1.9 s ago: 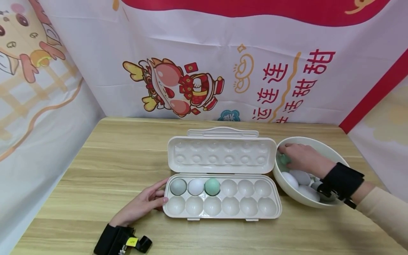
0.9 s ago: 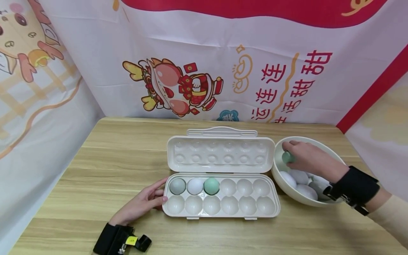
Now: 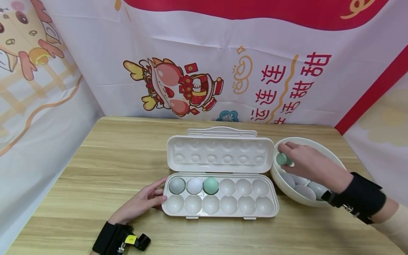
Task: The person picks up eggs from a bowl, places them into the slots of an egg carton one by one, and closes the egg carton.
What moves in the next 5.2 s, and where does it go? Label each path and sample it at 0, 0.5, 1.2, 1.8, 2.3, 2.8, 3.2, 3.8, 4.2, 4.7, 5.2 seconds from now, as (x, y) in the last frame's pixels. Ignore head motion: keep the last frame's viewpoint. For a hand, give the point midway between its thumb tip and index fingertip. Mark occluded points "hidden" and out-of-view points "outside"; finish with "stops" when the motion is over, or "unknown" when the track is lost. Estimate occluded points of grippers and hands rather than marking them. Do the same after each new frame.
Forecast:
green egg: (283, 159) (280, 161) (272, 166) (260, 173) (250, 180) (238, 184) (230, 186) stops
right hand: (278, 163) (275, 164) (266, 168) (254, 175) (245, 181) (232, 185) (226, 187) (226, 188) (226, 187) (228, 185) (236, 183)

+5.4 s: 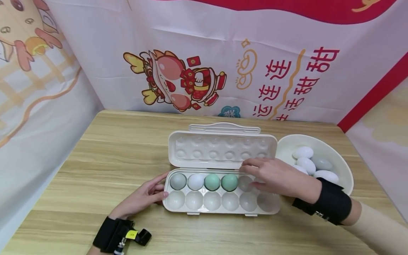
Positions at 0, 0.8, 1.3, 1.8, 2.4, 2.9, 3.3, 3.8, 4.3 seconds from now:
white egg: (306, 165) (306, 165) (306, 165) (306, 165) (306, 165) (297, 167) (291, 169) stops
right hand: (243, 178) (262, 170) (275, 167) (282, 167) (286, 172) unknown

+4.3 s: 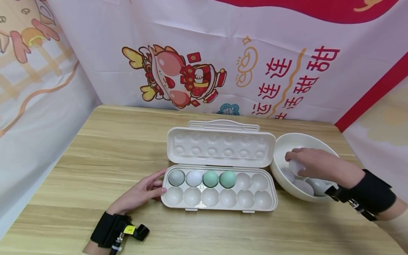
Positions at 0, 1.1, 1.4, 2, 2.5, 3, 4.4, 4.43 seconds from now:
white egg: (296, 166) (283, 172) (275, 174) (255, 178) (246, 180) stops
right hand: (287, 171) (275, 173) (268, 176) (249, 178) (241, 181) (238, 183) (252, 174) (253, 174)

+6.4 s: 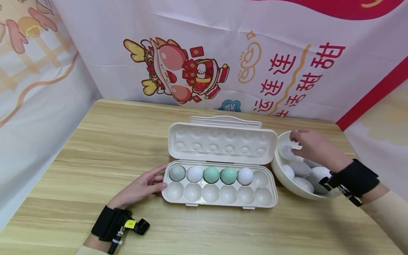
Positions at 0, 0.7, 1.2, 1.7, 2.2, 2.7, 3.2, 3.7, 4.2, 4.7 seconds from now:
white egg: (289, 152) (287, 150) (286, 149) (288, 147) (288, 146) (286, 149) (280, 156) (270, 167) (263, 173) (261, 176)
right hand: (287, 149) (282, 150) (281, 149) (284, 148) (284, 148) (283, 152) (278, 160) (266, 170) (259, 175) (257, 178)

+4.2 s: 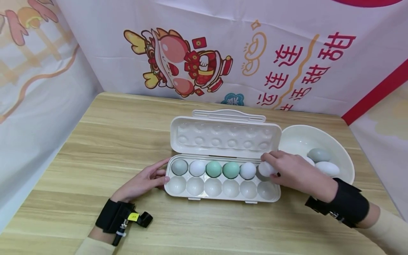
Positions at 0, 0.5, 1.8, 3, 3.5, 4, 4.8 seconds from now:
right hand: (263, 170) (260, 174) (262, 171) (292, 148) (296, 145) (300, 146) (310, 154)

